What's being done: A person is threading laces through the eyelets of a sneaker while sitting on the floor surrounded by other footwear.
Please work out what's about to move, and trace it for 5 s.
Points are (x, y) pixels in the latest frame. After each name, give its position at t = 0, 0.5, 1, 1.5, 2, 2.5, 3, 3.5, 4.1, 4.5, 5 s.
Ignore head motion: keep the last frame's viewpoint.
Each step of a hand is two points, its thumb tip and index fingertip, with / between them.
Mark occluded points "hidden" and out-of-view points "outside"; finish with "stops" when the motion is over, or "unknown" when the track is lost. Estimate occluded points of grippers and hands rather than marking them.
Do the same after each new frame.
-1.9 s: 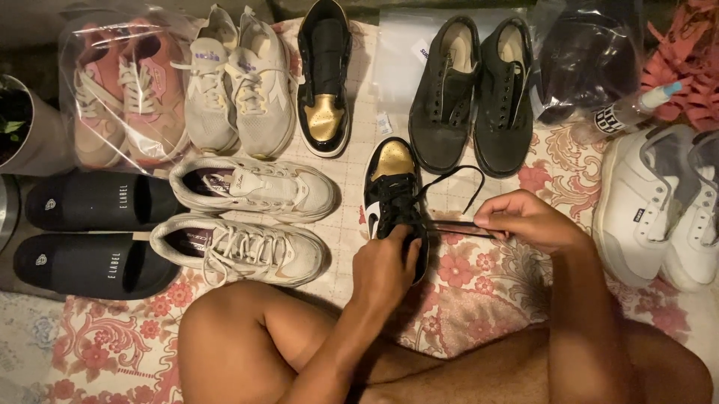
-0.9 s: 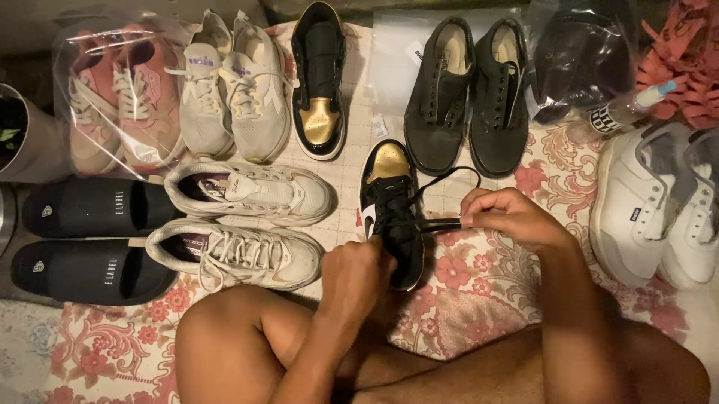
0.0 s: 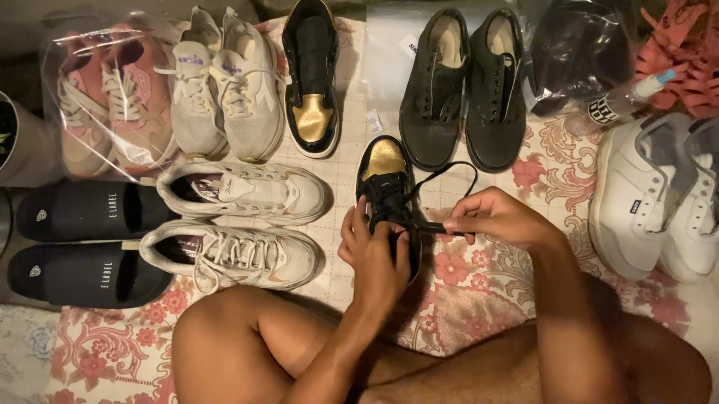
black shoelace: (424, 226) (422, 225) (418, 227) (415, 222) (412, 218) (409, 213) stops
left hand: (405, 234)/(400, 234) (393, 241)/(386, 242) (369, 244)/(363, 245) (367, 237)/(368, 241) (333, 219)/(342, 227) (400, 235)/(386, 232) (397, 235)/(390, 239) (362, 223)/(367, 232) (343, 221)/(360, 216) (381, 220)/(381, 227) (375, 221)/(377, 227)
right hand: (449, 225)/(447, 233) (451, 226)/(455, 231) (442, 230)/(449, 240) (431, 232)/(431, 236) (426, 225)/(425, 227) (418, 223)/(419, 227) (415, 218)/(411, 223) (413, 213)/(416, 227) (412, 217)/(416, 224) (404, 232)/(411, 218) (408, 246)/(412, 218)

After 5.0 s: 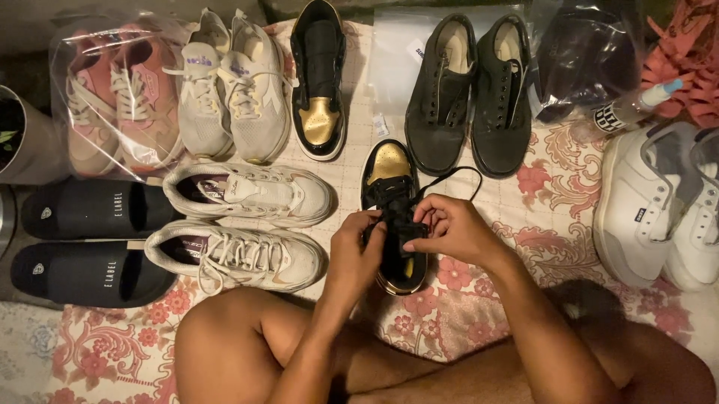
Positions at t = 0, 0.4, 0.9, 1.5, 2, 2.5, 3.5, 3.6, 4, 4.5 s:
black shoelace: (412, 212) (409, 209) (411, 207) (402, 204) (396, 204) (405, 214) (418, 217) (421, 214) (417, 219) (414, 220)
left hand: (381, 224)/(383, 230) (349, 221)/(362, 210) (364, 241)/(353, 247) (400, 231)/(393, 221) (398, 233)/(396, 226) (393, 233)/(394, 226) (390, 242)/(383, 226) (399, 240)/(391, 229) (406, 244)/(401, 244) (402, 246)/(396, 245)
right hand: (414, 249)/(418, 221) (409, 247)/(416, 223) (419, 214)/(421, 209) (410, 207)/(401, 206) (394, 218)/(390, 222) (414, 234)/(411, 213) (428, 225)/(423, 206) (437, 221)/(434, 201) (426, 250)/(434, 240) (426, 250)/(434, 230)

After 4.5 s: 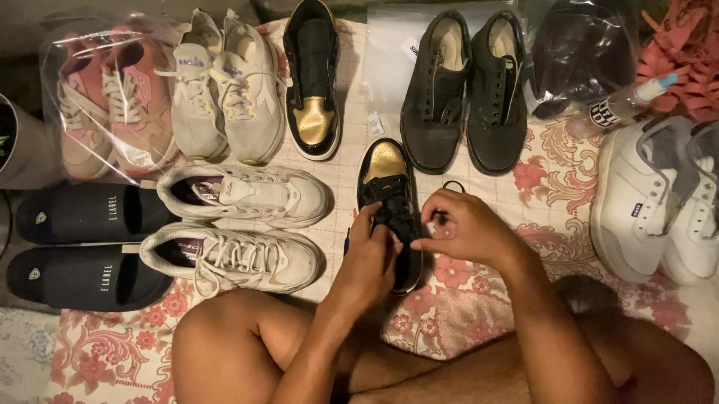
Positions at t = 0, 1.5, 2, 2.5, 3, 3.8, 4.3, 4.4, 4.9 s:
black shoelace: (410, 219) (412, 229) (421, 224) (399, 213) stops
left hand: (397, 245)/(392, 244) (396, 234)/(395, 230) (390, 260)/(379, 218) (380, 244)/(370, 220) (385, 243)/(372, 220) (384, 212)/(391, 210) (390, 218)/(387, 215) (388, 224)/(384, 213) (382, 216)/(384, 218)
right hand: (422, 249)/(430, 229) (415, 251)/(426, 233) (440, 239)/(439, 234) (411, 237)/(425, 233) (415, 239)/(425, 234) (412, 235)/(416, 217) (414, 220)/(413, 213) stops

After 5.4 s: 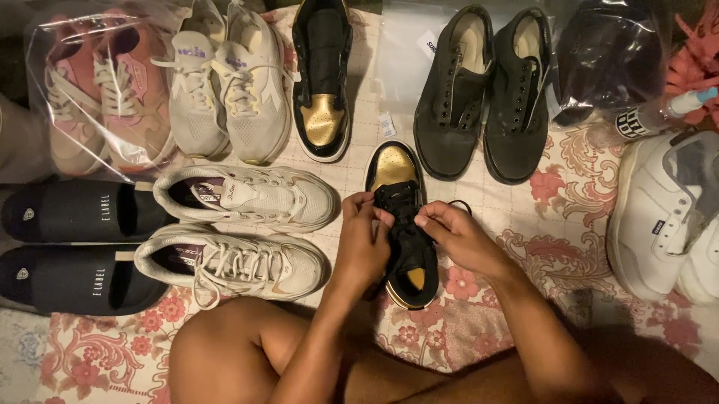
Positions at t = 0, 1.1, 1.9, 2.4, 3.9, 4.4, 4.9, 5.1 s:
black shoelace: (409, 217) (409, 217) (410, 218) (412, 226) (409, 224) (414, 224) (424, 230) (425, 230)
left hand: (390, 221)/(389, 222) (391, 215)/(388, 216) (387, 225)/(385, 226) (403, 236)/(394, 229) (403, 228)/(390, 234) (394, 225)/(386, 232) (405, 246)/(391, 238) (413, 267)/(395, 247)
right hand: (423, 223)/(416, 223) (419, 225)/(419, 219) (421, 221)/(417, 221) (420, 242)/(424, 230) (419, 236)/(427, 234) (425, 227)/(421, 233) (450, 240)/(450, 234) (454, 244)/(451, 250)

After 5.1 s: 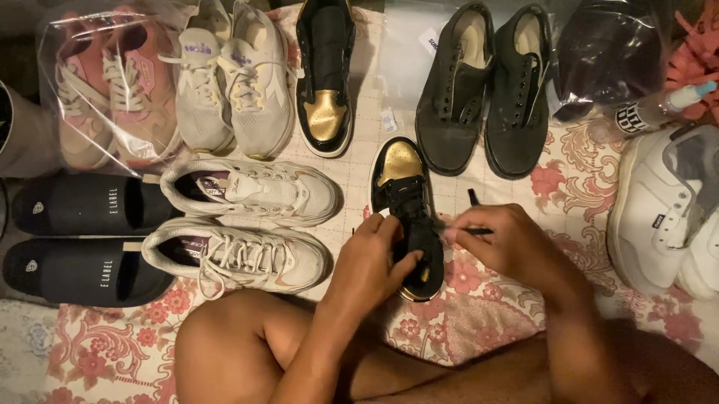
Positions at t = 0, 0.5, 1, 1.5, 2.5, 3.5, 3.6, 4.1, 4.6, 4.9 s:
black shoelace: (427, 223) (413, 222) (430, 228) (432, 225) (425, 221) (421, 230) (423, 228) (430, 225) (434, 224) (439, 223)
left hand: (415, 259)/(397, 241) (405, 247)/(390, 243) (413, 245)/(397, 234) (419, 247)/(408, 243) (397, 231)/(393, 225) (404, 249)/(391, 245) (409, 253)/(400, 243) (405, 254)/(401, 242) (388, 263)/(389, 263) (370, 248)/(378, 254)
right hand: (455, 237)/(452, 243) (416, 233)/(414, 240) (450, 220)/(449, 234) (446, 255)/(451, 240) (430, 249)/(439, 234) (430, 244)/(437, 237) (432, 245)/(437, 229) (437, 252)/(442, 240) (449, 230)/(454, 240) (474, 213)/(475, 228)

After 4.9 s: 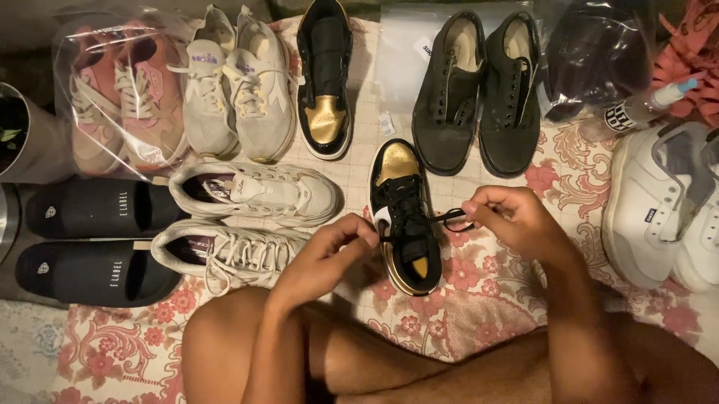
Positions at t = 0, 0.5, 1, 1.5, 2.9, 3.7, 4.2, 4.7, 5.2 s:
black shoelace: (434, 219) (433, 218) (432, 218) (430, 219) (406, 214) (403, 222) (407, 215) (402, 217) (402, 222)
left hand: (368, 243)/(375, 248) (349, 215)/(354, 226) (298, 189)/(307, 194) (276, 198)/(277, 216) (416, 242)/(407, 231) (342, 259)/(356, 241) (395, 242)/(399, 221) (379, 244)/(386, 218) (385, 249)/(387, 238)
right hand: (467, 209)/(469, 224) (491, 196)/(493, 211) (553, 162)/(548, 167) (570, 155)/(568, 172) (345, 334)/(360, 335) (428, 248)/(427, 227) (419, 244)/(421, 230) (416, 247)/(420, 244) (404, 240)/(408, 239)

